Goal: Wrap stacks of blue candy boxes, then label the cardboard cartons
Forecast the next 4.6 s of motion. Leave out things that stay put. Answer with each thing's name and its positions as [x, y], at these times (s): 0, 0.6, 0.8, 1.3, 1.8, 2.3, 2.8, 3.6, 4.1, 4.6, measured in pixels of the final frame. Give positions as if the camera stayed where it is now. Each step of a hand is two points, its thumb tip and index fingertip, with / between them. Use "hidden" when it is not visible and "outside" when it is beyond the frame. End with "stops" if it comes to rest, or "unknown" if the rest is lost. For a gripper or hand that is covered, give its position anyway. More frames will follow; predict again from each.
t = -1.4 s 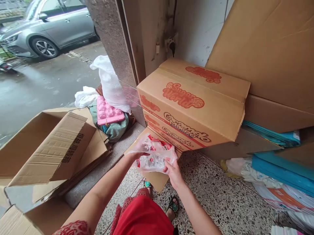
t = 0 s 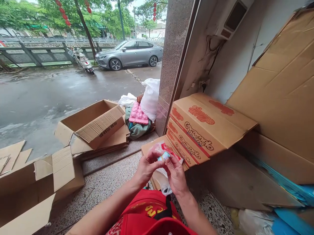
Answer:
roll of light blue labels: [165, 157] [164, 154] [166, 154] [174, 164] [218, 200] [257, 224] outside [283, 234] [231, 218] [198, 209]
left hand: [166, 162]/[162, 156] [164, 157]/[161, 155] [164, 156]/[162, 155] [174, 167]/[170, 164] [218, 203]/[213, 196] [260, 229]/[246, 215] outside/[286, 234] [283, 234]/[274, 226] [225, 225]/[221, 219] [183, 185]/[181, 184]
right hand: [167, 159]/[165, 153] [163, 158]/[163, 152] [163, 158]/[164, 151] [173, 169]/[173, 162] [215, 204]/[214, 192] [260, 230]/[251, 215] outside/[291, 233] outside/[278, 225] [239, 227]/[227, 209] [198, 209]/[192, 199]

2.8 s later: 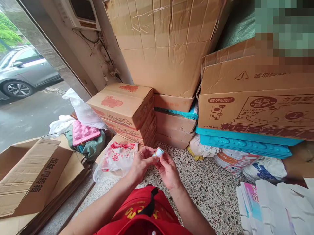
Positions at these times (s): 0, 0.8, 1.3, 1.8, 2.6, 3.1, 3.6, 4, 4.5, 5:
translucent plastic bag with red print: [117, 161] [117, 161] [117, 161] [117, 161] [113, 159] [117, 161] [111, 157] [106, 154] stops
roll of light blue labels: [159, 152] [153, 153] [142, 166] [124, 179] [110, 180] [117, 168] [120, 158] [112, 154] [109, 152] [108, 156]
left hand: [159, 156]/[154, 152] [150, 154]/[151, 152] [140, 173]/[140, 171] [117, 170]/[118, 170] [99, 177]/[101, 178] [111, 171]/[111, 173] unknown
right hand: [160, 155]/[159, 149] [155, 155]/[153, 150] [140, 168]/[140, 162] [120, 180]/[121, 175] [106, 179]/[108, 175] [115, 164]/[117, 164] [121, 153]/[120, 153] [113, 150]/[115, 149] [105, 153]/[110, 148] [102, 159]/[109, 153]

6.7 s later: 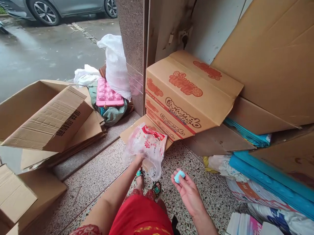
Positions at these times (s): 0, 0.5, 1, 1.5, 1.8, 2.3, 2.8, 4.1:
roll of light blue labels: [180, 176] [183, 179] [180, 166] [186, 167] [218, 167] [252, 171] [256, 183] [235, 188]
right hand: [180, 176]/[179, 170] [184, 178]/[182, 174] [181, 167]/[181, 163] [185, 171]/[187, 161] [219, 171]/[214, 160] [265, 174]/[246, 168] [257, 184]/[249, 174] [229, 176]/[222, 171]

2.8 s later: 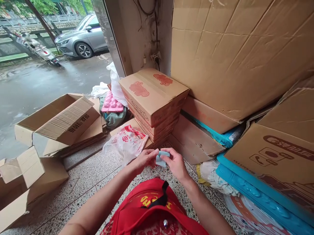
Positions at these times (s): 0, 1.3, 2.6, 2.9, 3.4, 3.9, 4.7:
roll of light blue labels: [163, 156] [150, 160] [143, 159] [145, 160] [142, 171] [143, 171] [143, 160]
left hand: [160, 152]/[159, 158] [134, 165]/[135, 169] [116, 172]/[117, 170] [116, 170]/[117, 167] [114, 158]/[117, 157] [126, 154]/[129, 153] [142, 157]/[143, 160]
right hand: [161, 156]/[161, 150] [152, 153]/[153, 151] [142, 159]/[146, 158] [142, 159]/[146, 159] [140, 164]/[142, 164] [138, 166]/[141, 164] [143, 156]/[146, 156]

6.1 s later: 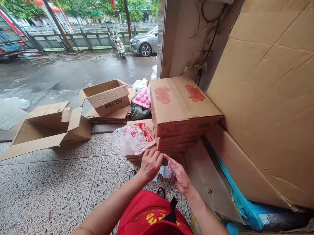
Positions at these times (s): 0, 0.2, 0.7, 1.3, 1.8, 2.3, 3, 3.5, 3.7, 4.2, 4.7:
roll of light blue labels: [170, 172] [172, 169] [176, 167] [178, 156] [178, 139] [179, 133] [181, 132] [180, 146] [177, 153] [180, 161] [181, 162]
left hand: [161, 156]/[161, 157] [164, 162]/[167, 157] [168, 150]/[166, 153] [167, 146]/[166, 150] [167, 133]/[167, 135] [168, 128]/[167, 130] [164, 126]/[157, 125] [169, 145]/[170, 140] [176, 152]/[173, 152] [167, 152]/[168, 159] [162, 155]/[159, 158]
right hand: [169, 161]/[165, 156] [171, 158]/[165, 155] [176, 155]/[170, 153] [169, 148]/[170, 147] [173, 133]/[171, 135] [173, 127]/[171, 128] [174, 126]/[177, 130] [181, 134]/[180, 141] [179, 140]/[177, 148] [177, 154]/[178, 155] [178, 153]/[178, 155]

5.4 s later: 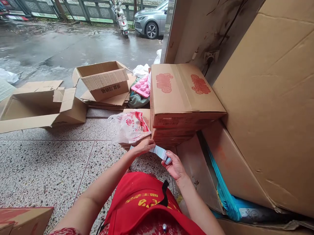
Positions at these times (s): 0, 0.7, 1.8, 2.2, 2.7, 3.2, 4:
roll of light blue labels: [167, 159] [165, 158] [133, 163] [110, 168] [116, 170] [155, 157] [170, 142]
left hand: [156, 145]/[153, 149] [163, 151]/[165, 150] [118, 164]/[120, 164] [101, 161]/[103, 163] [110, 161]/[112, 165] [145, 151]/[144, 153] [160, 136]/[159, 138]
right hand: [166, 153]/[166, 152] [164, 152]/[165, 152] [123, 164]/[123, 158] [97, 169]/[97, 165] [110, 163]/[113, 156] [146, 152]/[147, 153] [165, 136]/[164, 138]

